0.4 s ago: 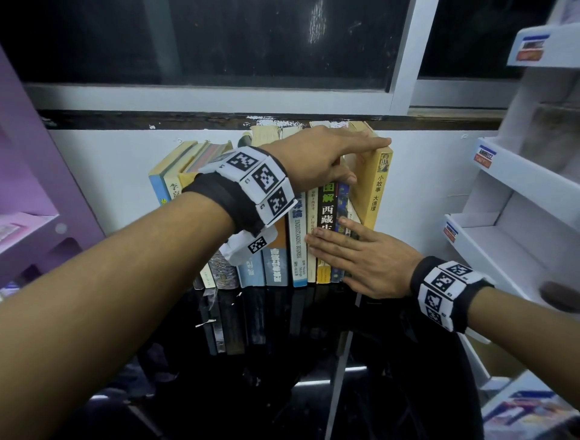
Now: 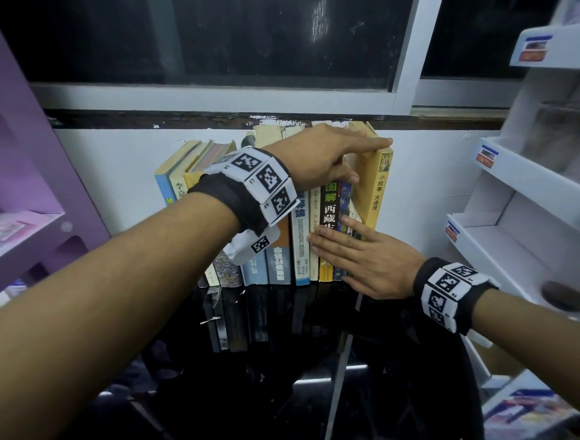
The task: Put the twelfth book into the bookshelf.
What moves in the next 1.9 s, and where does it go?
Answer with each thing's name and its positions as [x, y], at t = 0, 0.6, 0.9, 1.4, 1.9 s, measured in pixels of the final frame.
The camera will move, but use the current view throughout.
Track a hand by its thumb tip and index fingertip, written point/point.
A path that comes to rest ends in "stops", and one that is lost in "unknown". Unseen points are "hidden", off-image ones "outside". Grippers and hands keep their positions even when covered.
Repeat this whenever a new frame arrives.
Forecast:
yellow paperback book: [375, 186] [372, 204] stops
row of upright books: [279, 227] [279, 227] [261, 217] [267, 217] [267, 216]
left hand: [358, 172]/[387, 133] [218, 118]/[218, 87] [180, 187]/[175, 174] [198, 200]/[199, 180] [194, 200]/[195, 181]
right hand: [341, 275]/[314, 241] [385, 208]/[405, 178] [343, 207]/[366, 188] [342, 214]/[351, 209] [345, 219]/[355, 215]

